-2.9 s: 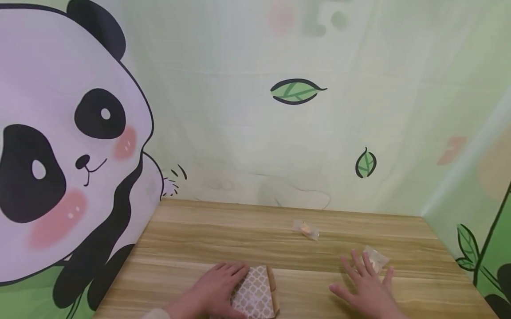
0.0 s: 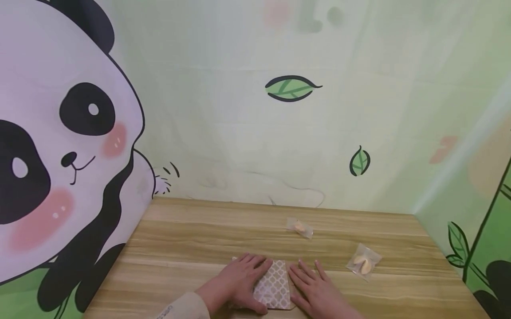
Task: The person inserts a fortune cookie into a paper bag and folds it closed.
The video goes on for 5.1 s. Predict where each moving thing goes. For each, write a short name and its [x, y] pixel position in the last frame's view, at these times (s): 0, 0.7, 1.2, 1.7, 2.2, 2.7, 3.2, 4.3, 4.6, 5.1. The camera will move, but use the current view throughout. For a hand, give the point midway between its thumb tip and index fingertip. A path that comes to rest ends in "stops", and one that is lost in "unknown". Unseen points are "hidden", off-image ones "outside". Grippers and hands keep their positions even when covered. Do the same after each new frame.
left hand: [267, 273] [279, 273] [279, 271] [277, 268] [274, 266] [273, 266] [272, 267] [273, 270] stops
right hand: [284, 274] [285, 273] [285, 272] [285, 273] [284, 272] [283, 277] [290, 260] [294, 214] [293, 216] [292, 223]

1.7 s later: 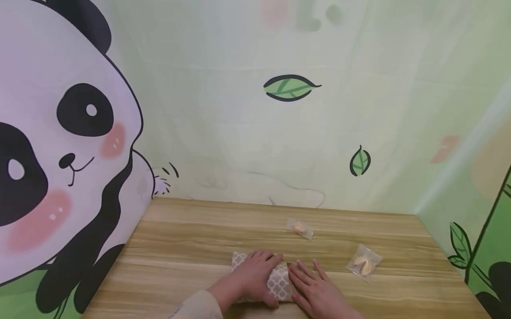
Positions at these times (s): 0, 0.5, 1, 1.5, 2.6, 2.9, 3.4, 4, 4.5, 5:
fortune cookie in clear wrapper: [300, 229] [300, 229] [300, 229] [300, 229] [300, 229] [297, 226] [299, 232] [302, 238] [305, 243] [310, 250]
right hand: [284, 274] [284, 273] [282, 278] [289, 261] [294, 215] [292, 217] [292, 224] [293, 227] [295, 230] [301, 236]

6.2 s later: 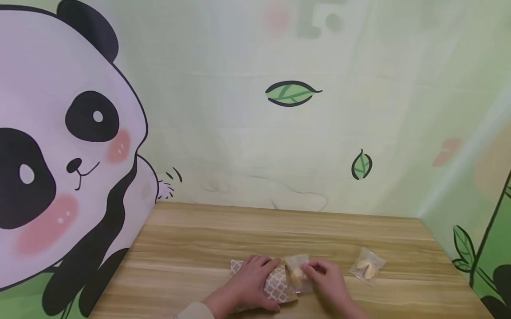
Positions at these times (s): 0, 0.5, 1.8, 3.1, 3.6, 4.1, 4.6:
fortune cookie in clear wrapper: [299, 274] [298, 285] hidden hidden hidden hidden hidden
right hand: [297, 258] [298, 270] [286, 270] [335, 257] [365, 255] [362, 250] [353, 255]

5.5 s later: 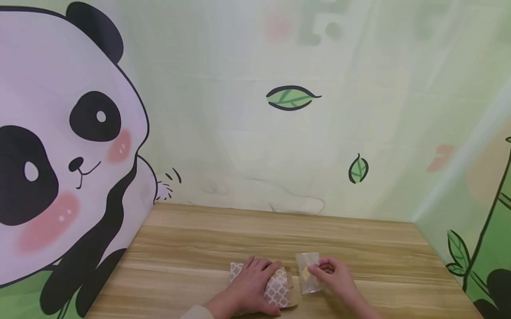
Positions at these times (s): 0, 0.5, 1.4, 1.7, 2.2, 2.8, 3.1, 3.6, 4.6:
fortune cookie in clear wrapper: [309, 273] [298, 278] [300, 290] [298, 290] [293, 288] [292, 288] [291, 287] hidden hidden
right hand: [306, 258] [295, 264] [299, 275] [296, 273] [291, 270] [290, 275] [289, 271] [286, 274] [285, 267]

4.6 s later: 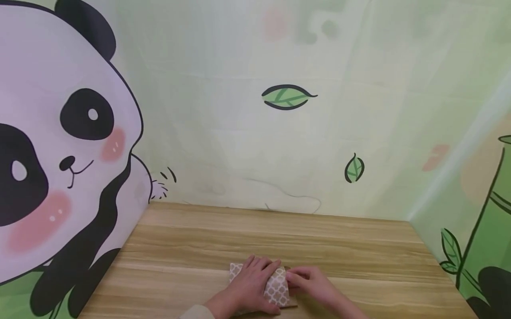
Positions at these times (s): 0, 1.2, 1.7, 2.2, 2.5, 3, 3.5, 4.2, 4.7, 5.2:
patterned brown paper bag: [261, 288] [261, 287] [261, 288] [261, 289] [268, 290] [273, 290] [277, 279] [281, 278] [283, 278] [284, 282]
left hand: [276, 275] [274, 266] [274, 265] [275, 262] [269, 249] [268, 249] [263, 241] [264, 243] stops
right hand: [281, 266] [291, 268] [288, 273] [284, 273] [285, 265] [286, 253] [294, 251] [291, 254] [293, 251] [297, 252]

